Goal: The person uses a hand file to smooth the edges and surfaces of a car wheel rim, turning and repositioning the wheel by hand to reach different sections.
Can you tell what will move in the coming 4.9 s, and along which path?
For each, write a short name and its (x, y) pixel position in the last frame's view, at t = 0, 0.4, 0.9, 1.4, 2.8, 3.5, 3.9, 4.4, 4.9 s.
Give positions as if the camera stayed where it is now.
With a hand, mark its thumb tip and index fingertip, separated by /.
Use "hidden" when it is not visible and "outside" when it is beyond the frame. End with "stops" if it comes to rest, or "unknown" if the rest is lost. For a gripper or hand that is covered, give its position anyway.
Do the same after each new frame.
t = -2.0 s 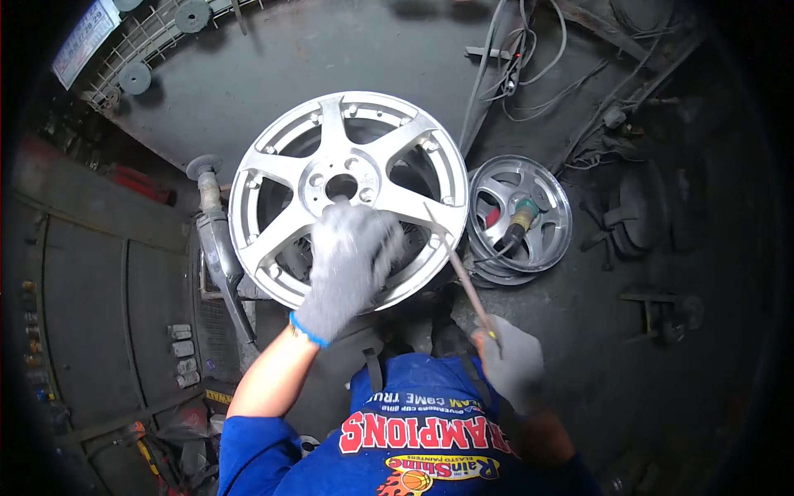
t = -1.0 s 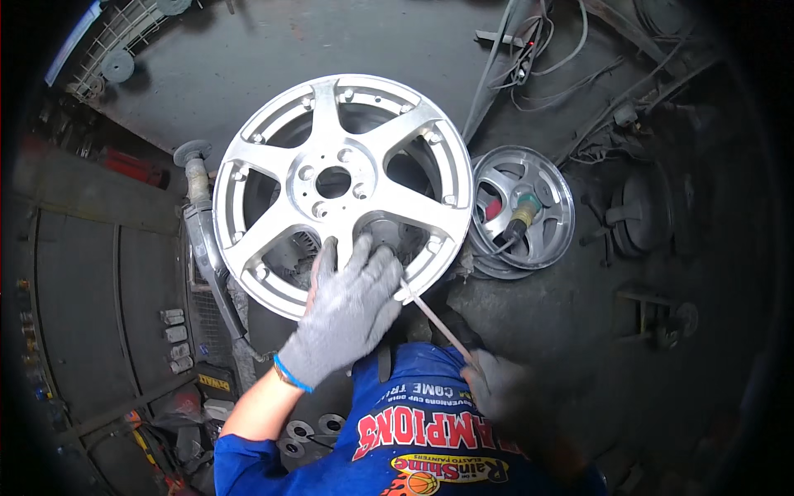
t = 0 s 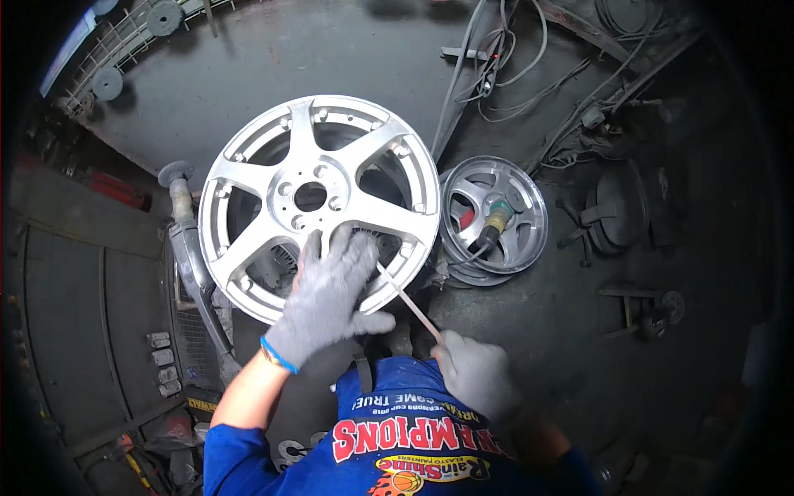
metal hand file with yellow and black handle: (419, 315) (418, 298) (497, 178) (438, 225) (468, 155) (495, 197) (459, 183) (456, 175) (420, 188)
left hand: (394, 332)/(372, 252) (389, 291)/(369, 235) (333, 331)/(326, 323) (211, 206)/(208, 215) (401, 299)/(416, 307) (271, 313)/(285, 308) (212, 233)/(227, 247) (218, 233)/(228, 232) (238, 289)/(231, 285)
right hand: (436, 358)/(449, 357) (439, 343)/(452, 342) (500, 228)/(499, 223) (438, 261)/(437, 267) (464, 198)/(461, 201) (490, 225)/(485, 224) (453, 224)/(452, 226) (445, 220)/(447, 220) (418, 211)/(417, 209)

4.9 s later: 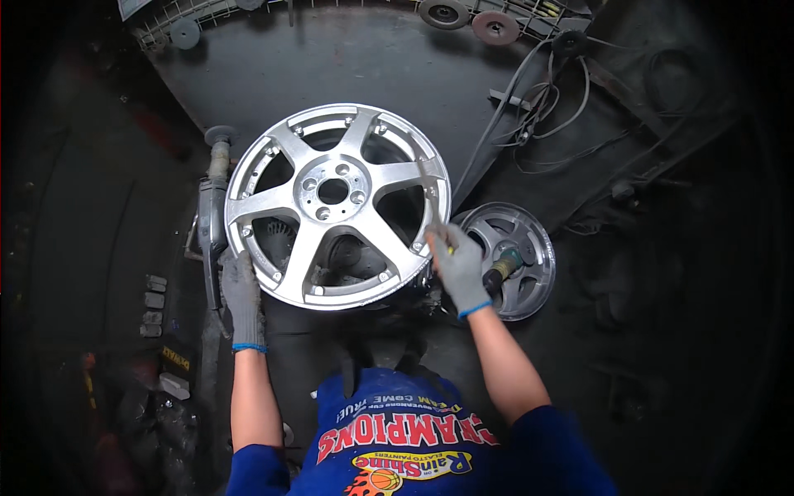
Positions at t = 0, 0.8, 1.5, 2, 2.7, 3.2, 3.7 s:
metal hand file with yellow and black handle: (435, 213) (450, 307) (415, 336) (393, 348) (400, 345) (393, 339) (376, 299)
left hand: (245, 254)/(241, 249) (381, 322)/(376, 284) (361, 331)/(357, 319) (339, 305)/(340, 304) (367, 282)/(357, 280) (363, 274)/(352, 269) (343, 232)/(330, 232)
right hand: (427, 234)/(428, 232) (456, 359)/(448, 341) (449, 378)/(440, 358) (440, 394)/(430, 364) (429, 404)/(429, 373) (415, 395)/(417, 368) (402, 363)/(407, 335)

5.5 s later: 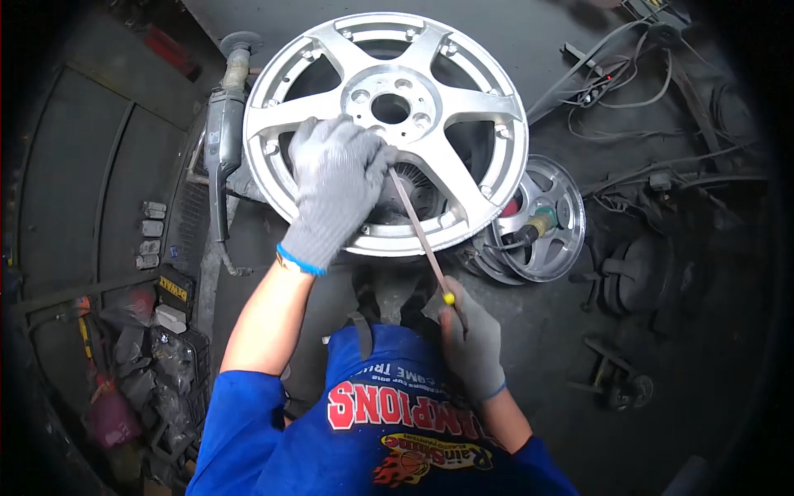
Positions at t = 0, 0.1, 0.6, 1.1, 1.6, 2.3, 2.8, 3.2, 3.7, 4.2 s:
metal hand file with yellow and black handle: (422, 238) (426, 262) (434, 286) (436, 267) (441, 233) (475, 240) (497, 261) (518, 290) (539, 303) (551, 269)
green and yellow angle grinder: (536, 226) (536, 226) (536, 226) (536, 226) (536, 226) (536, 226) (536, 226) (536, 226) (536, 224) (514, 229)
left hand: (396, 171)/(381, 168) (398, 184)/(386, 181) (399, 203)/(389, 197) (406, 186)/(391, 179) (409, 158)/(393, 152) (430, 146)/(420, 129) (516, 291)/(509, 284) (523, 309)/(517, 299) (519, 264)/(517, 241) (508, 248)/(494, 237)
right hand: (444, 320)/(448, 290) (447, 335)/(452, 304) (450, 345)/(457, 317) (453, 333)/(463, 302) (459, 307)/(470, 277) (483, 297)/(496, 268) (480, 327)/(487, 318) (496, 317)/(492, 312) (530, 311)/(523, 313) (546, 270)/(545, 269)

